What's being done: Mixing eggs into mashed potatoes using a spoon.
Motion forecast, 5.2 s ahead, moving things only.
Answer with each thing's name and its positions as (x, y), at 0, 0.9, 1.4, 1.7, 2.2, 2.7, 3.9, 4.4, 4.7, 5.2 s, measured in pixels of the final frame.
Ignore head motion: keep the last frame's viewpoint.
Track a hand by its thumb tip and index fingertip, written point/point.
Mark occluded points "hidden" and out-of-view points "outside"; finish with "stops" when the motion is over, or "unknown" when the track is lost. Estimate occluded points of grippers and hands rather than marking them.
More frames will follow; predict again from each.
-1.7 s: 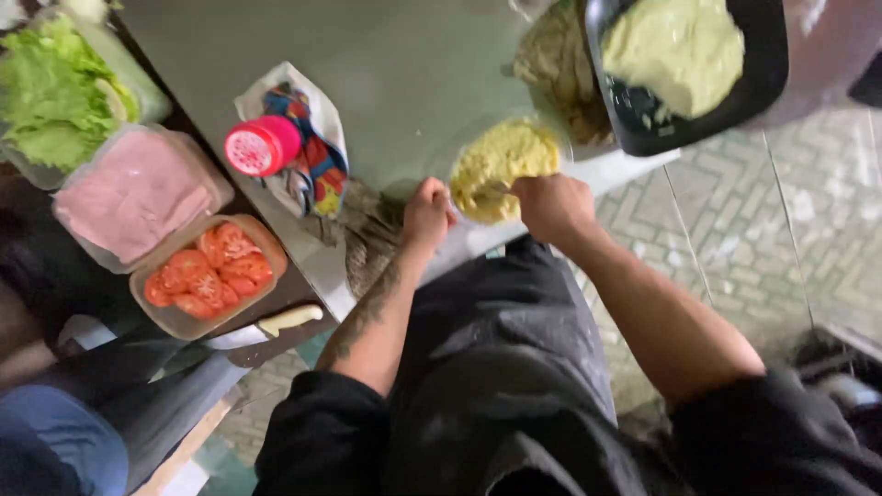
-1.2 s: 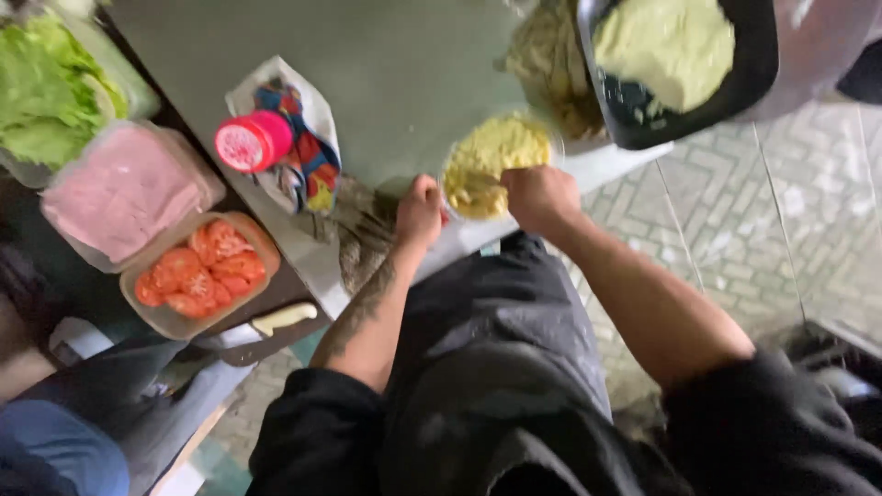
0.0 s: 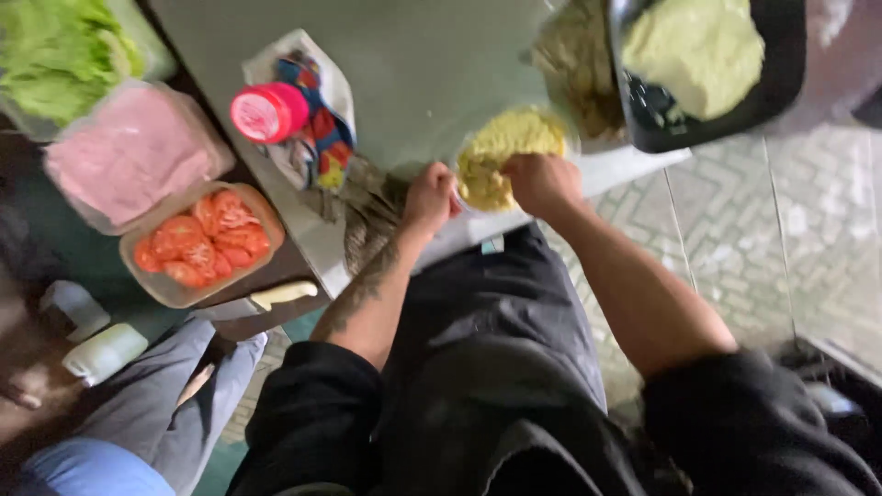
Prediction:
metal spoon: (498, 167) (494, 175) (507, 190) (538, 177) (515, 174) (518, 138) (493, 175) (480, 145) (497, 146) (504, 145)
clear plastic bowl of potato and egg mixture: (511, 157) (507, 163) (500, 159) (501, 148) (491, 156) (493, 148) (505, 151) (501, 149) (502, 150) (508, 150)
left hand: (448, 176)/(450, 188) (448, 178)/(451, 186) (444, 177)/(449, 186) (456, 194)/(461, 200) (446, 180)/(451, 185) (448, 179)/(455, 185) (446, 160)/(441, 159) (443, 155)/(444, 161) stops
right hand: (508, 174)/(501, 174) (508, 177)/(498, 177) (524, 197)/(513, 193) (545, 189)/(540, 178) (526, 193)/(517, 182) (533, 168)/(526, 154) (503, 183)/(493, 177) (502, 156)/(489, 149) (511, 158)/(499, 154) (517, 161)/(504, 150)

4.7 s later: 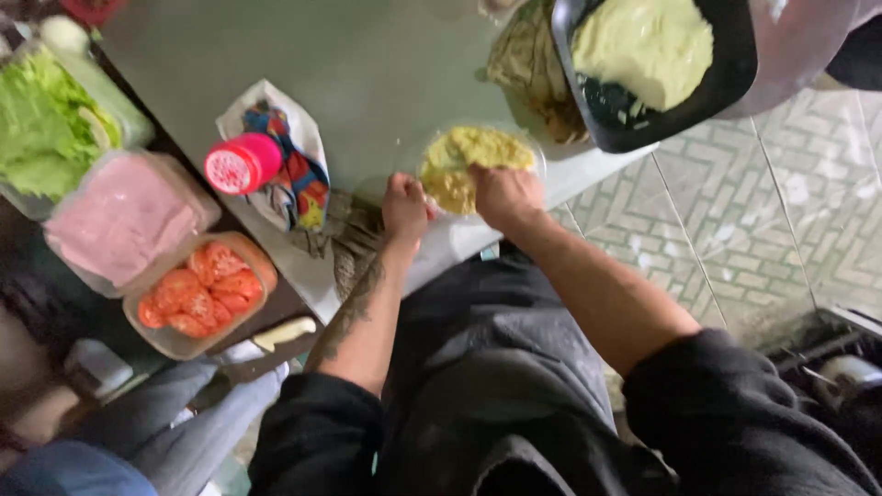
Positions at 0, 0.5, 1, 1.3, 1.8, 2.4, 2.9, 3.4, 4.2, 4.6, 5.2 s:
metal spoon: (467, 168) (475, 166) (481, 162) (499, 161) (493, 176) (500, 182) (497, 195) (490, 190) (509, 150) (513, 162) (635, 102)
clear plastic bowl of potato and egg mixture: (478, 168) (484, 167) (482, 167) (483, 166) (480, 161) (478, 159) (481, 167) (484, 166) (485, 159) (485, 163) (489, 148)
left hand: (420, 181)/(421, 186) (424, 184)/(424, 191) (420, 187)/(424, 192) (426, 196)/(428, 200) (426, 197)/(428, 202) (425, 198)/(428, 202) (431, 202)/(433, 205) (439, 206)/(441, 211) (440, 207)/(445, 214) (438, 210)/(443, 214) (459, 219)/(451, 210)
right hand: (482, 179)/(472, 174) (488, 180)/(477, 170) (487, 178)/(486, 177) (512, 171)/(504, 164) (510, 199)/(500, 187) (510, 204)/(502, 194) (505, 205)/(494, 196) (498, 195)/(491, 192) (520, 166)/(518, 161) (526, 180)/(526, 178) (652, 129)/(645, 117)

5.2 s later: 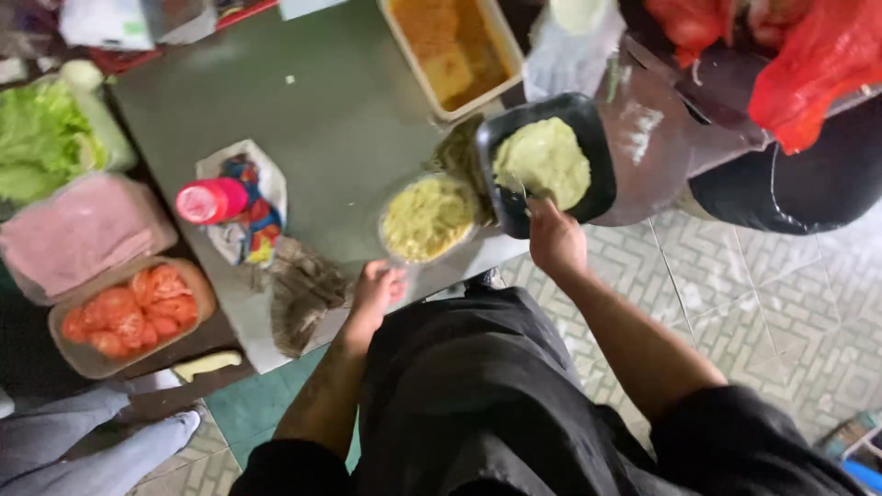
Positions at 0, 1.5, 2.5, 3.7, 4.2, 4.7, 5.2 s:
metal spoon: (525, 194) (528, 171) (534, 188) (533, 216) (471, 215) (425, 220) (418, 231)
left hand: (395, 267)/(390, 259) (388, 303)/(373, 293) (392, 318)/(374, 310) (513, 223)/(506, 209) (420, 240)/(413, 239) (387, 228)/(386, 231) (383, 227)/(385, 231)
right hand: (535, 215)/(532, 206) (542, 194)/(534, 178) (549, 199)/(540, 195) (550, 231)/(541, 224) (487, 232)/(478, 224) (435, 235)/(431, 230) (427, 248)/(422, 235)

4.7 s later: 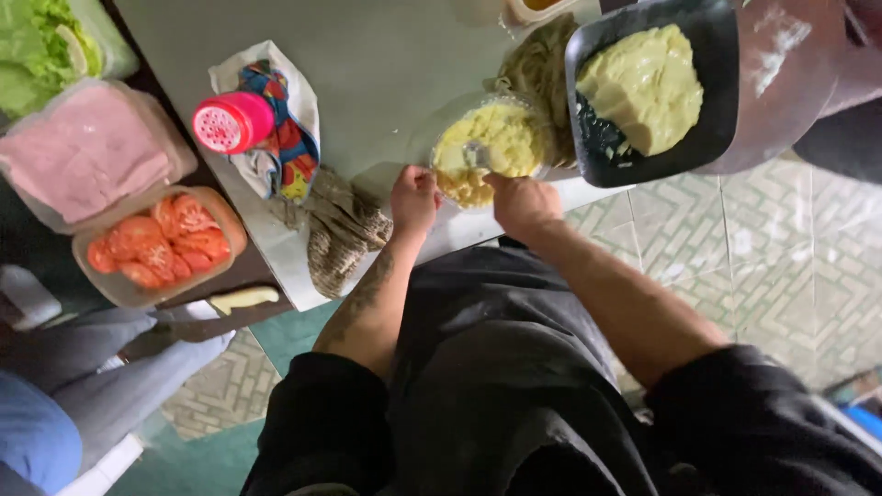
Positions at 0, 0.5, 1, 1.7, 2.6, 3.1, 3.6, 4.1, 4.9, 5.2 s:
metal spoon: (484, 165) (474, 179) (454, 182) (478, 147) (474, 150) (484, 169) (489, 181) (508, 165) (486, 174) (476, 160)
right hand: (496, 186)/(489, 177) (486, 201)/(477, 183) (473, 200)/(462, 190) (488, 171)/(483, 164) (483, 168)/(480, 165) (501, 184)/(497, 175) (503, 199)/(496, 188) (519, 180)/(514, 172) (492, 189)/(485, 179) (489, 180)/(482, 174)

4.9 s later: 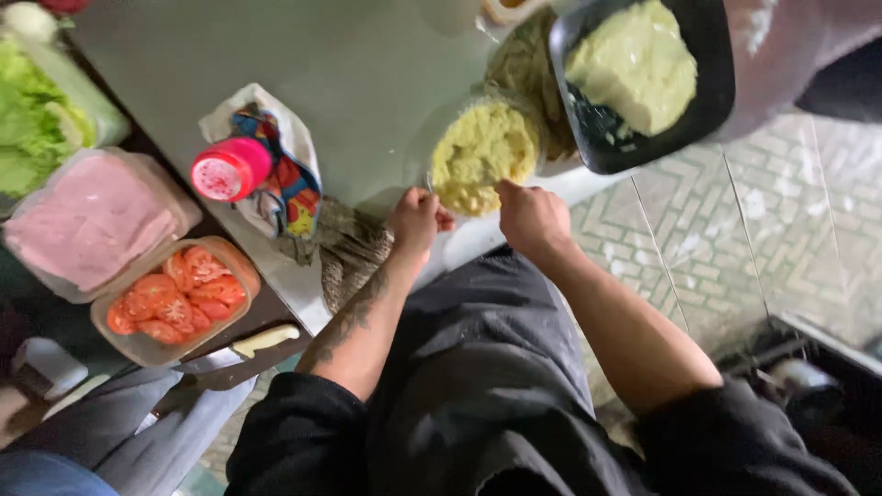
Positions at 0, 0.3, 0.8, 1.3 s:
metal spoon: (496, 180) (484, 168) (484, 163) (465, 169)
right hand: (505, 195)/(495, 186) (500, 186)/(492, 180) (494, 169)/(488, 167) (478, 180)/(469, 175)

